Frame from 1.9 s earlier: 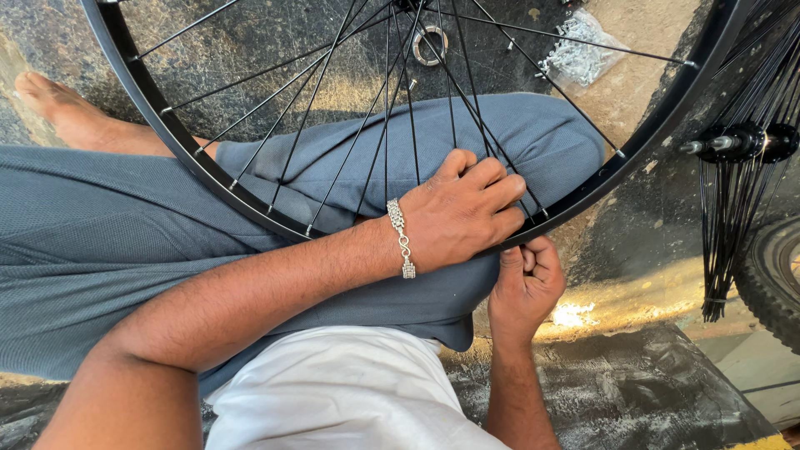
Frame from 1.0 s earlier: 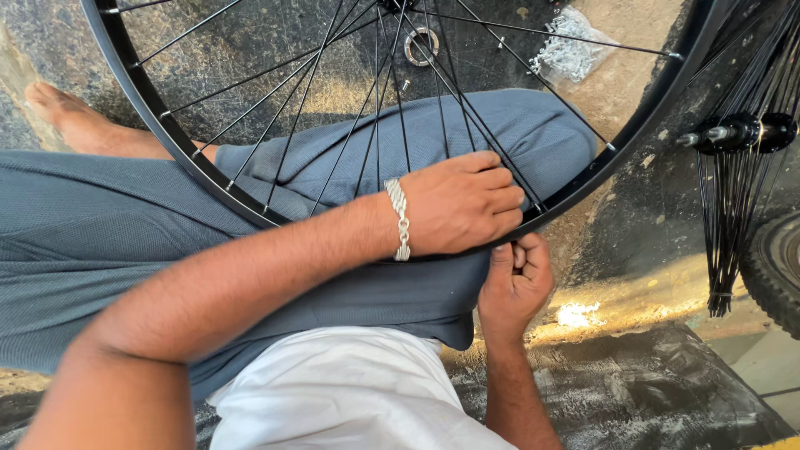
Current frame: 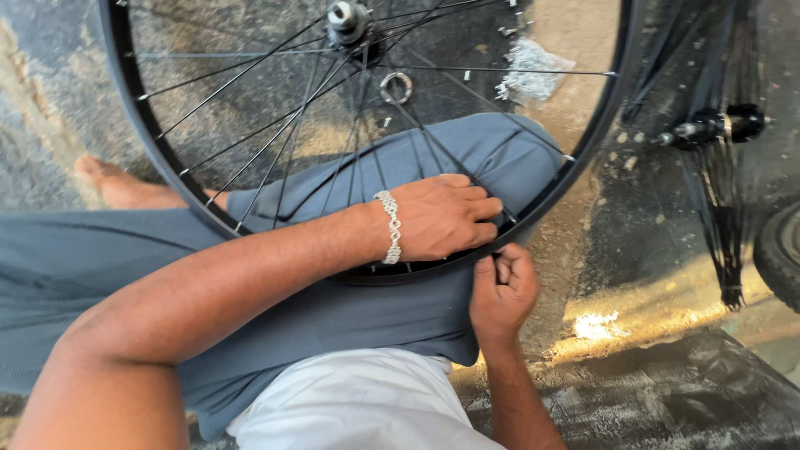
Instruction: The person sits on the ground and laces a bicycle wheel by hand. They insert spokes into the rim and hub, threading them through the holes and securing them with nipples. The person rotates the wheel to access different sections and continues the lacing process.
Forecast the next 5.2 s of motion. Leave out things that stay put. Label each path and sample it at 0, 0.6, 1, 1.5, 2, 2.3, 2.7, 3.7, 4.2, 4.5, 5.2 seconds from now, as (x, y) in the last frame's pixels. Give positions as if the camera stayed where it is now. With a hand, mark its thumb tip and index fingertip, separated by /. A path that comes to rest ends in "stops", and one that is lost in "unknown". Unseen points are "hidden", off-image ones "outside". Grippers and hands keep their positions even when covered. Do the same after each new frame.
black spoked bicycle wheel without tire: (356, 35) (348, 36) (357, 35) (384, 48) (400, 56) (396, 50) (395, 50) (393, 49) (378, 48) (378, 44) (370, 51)
left hand: (474, 244)/(473, 238) (462, 246)/(468, 241) (458, 244)/(468, 231) (460, 238)/(469, 226) (447, 236)/(470, 223) (434, 229)/(466, 222) (450, 232)/(460, 227) (437, 231)/(458, 226) (422, 222)/(430, 216) (398, 208)/(426, 208) (431, 226)/(438, 223)
right hand: (483, 253)/(490, 251) (474, 254)/(483, 249) (474, 250)/(483, 248) (464, 250)/(478, 246) (473, 249)/(482, 247) (475, 247)/(486, 247) (470, 249)/(482, 246) (459, 251)/(468, 250) (454, 251)/(466, 246) (458, 248)/(468, 244) (460, 251)/(473, 254)

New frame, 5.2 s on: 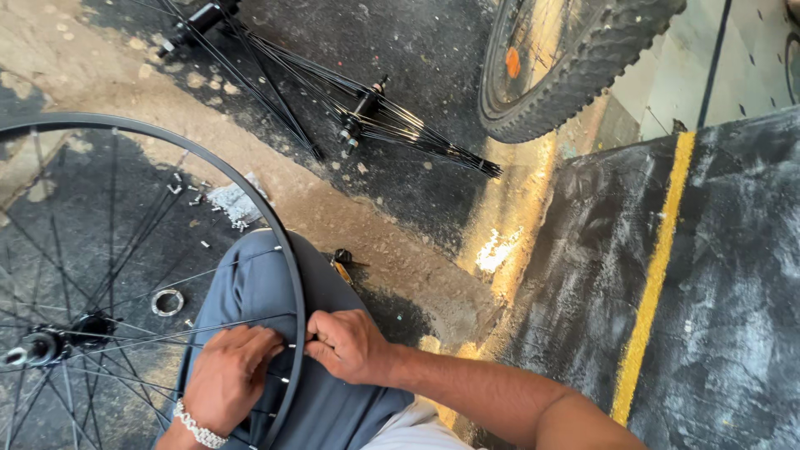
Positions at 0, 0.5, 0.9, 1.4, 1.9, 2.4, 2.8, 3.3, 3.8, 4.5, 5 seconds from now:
black spoked bicycle wheel without tire: (72, 337) (72, 336) (66, 340) (62, 339) (62, 338) (64, 336) (66, 334) (69, 332) (59, 338) (101, 317) (119, 310)
left hand: (275, 353)/(276, 346) (287, 353)/(290, 340) (287, 350)/(290, 341) (283, 364)/(293, 336) (292, 339)/(296, 336) (292, 355)/(294, 338) (292, 354)/(298, 333) (293, 340)/(293, 327) (276, 310)/(270, 290) (283, 285)/(283, 278) (289, 279)/(289, 275)
right hand: (305, 347)/(313, 339) (304, 348)/(316, 335) (306, 348)/(308, 333) (313, 341)/(316, 330) (316, 338)/(319, 332) (317, 338)/(320, 330) (321, 336)/(328, 328) (332, 333)/(335, 323) (356, 276)/(347, 261) (343, 261)/(331, 251) (329, 261)/(331, 255)

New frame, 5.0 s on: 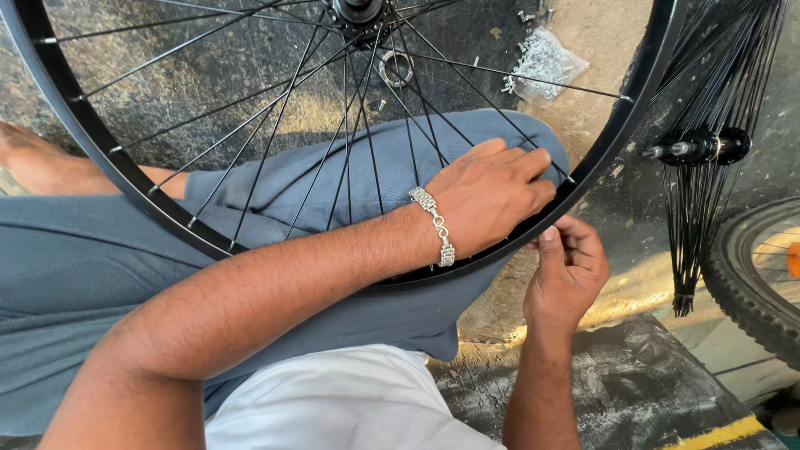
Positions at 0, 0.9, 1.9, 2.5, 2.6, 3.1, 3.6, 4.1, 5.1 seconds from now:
black spoked bicycle wheel without tire: (362, 18) (364, 21) (355, 3) stops
right hand: (547, 226)/(550, 221) (545, 217)/(545, 215) (541, 213)/(541, 210) (533, 212)/(540, 209) (537, 210)/(541, 207) (530, 212)/(540, 209) stops

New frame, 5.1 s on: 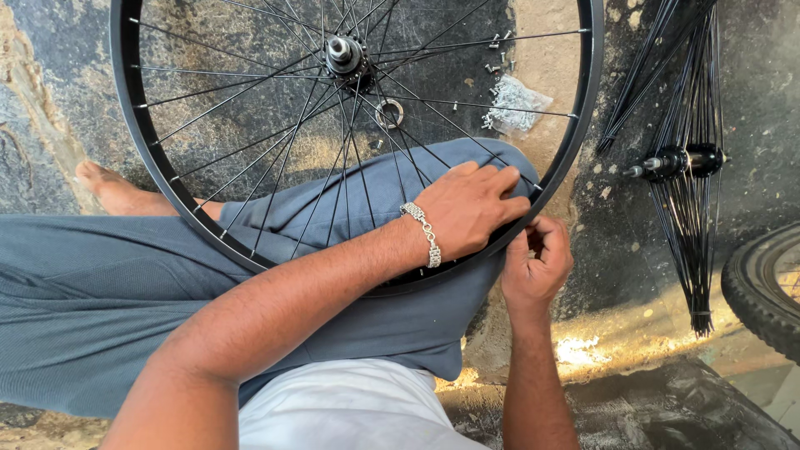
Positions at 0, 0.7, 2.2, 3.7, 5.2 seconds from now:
black spoked bicycle wheel without tire: (349, 63) (345, 60) (322, 48) (324, 64) (323, 59)
left hand: (504, 220)/(513, 213) (507, 226)/(510, 216) (446, 234)/(459, 221) (439, 249)/(443, 244) (448, 243)/(444, 237)
right hand: (513, 222)/(523, 222) (513, 226)/(520, 225) (481, 233)/(494, 220) stops

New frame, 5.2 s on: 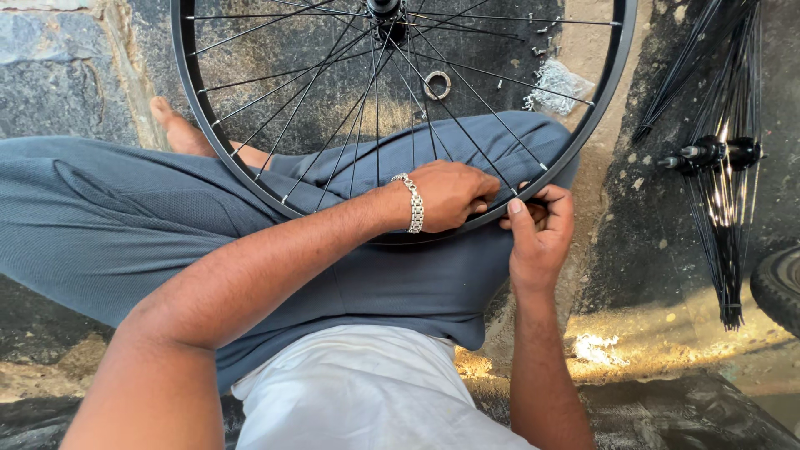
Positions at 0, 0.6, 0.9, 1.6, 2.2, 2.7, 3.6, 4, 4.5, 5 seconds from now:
black spoked bicycle wheel without tire: (389, 18) (389, 22) (389, 22) (391, 27) (388, 17) (393, 10) (398, 6) (391, 8) (396, 0) (415, 19)
left hand: (484, 208)/(480, 203) (466, 198)/(473, 186) (476, 210)/(486, 199) (502, 184)/(502, 181) (510, 198)/(513, 189) (520, 192)/(513, 191) (520, 189)/(518, 184) (440, 159)/(455, 134) (420, 48)/outside (443, 32)/outside
right hand: (515, 201)/(528, 191) (516, 201)/(529, 191) (517, 201)/(530, 190) (517, 203)/(525, 198) (518, 201)/(531, 200) (525, 197)/(541, 192) (539, 193)/(549, 184) (511, 200)/(573, 164) (529, 121)/(589, 73) (583, 83)/(620, 57)

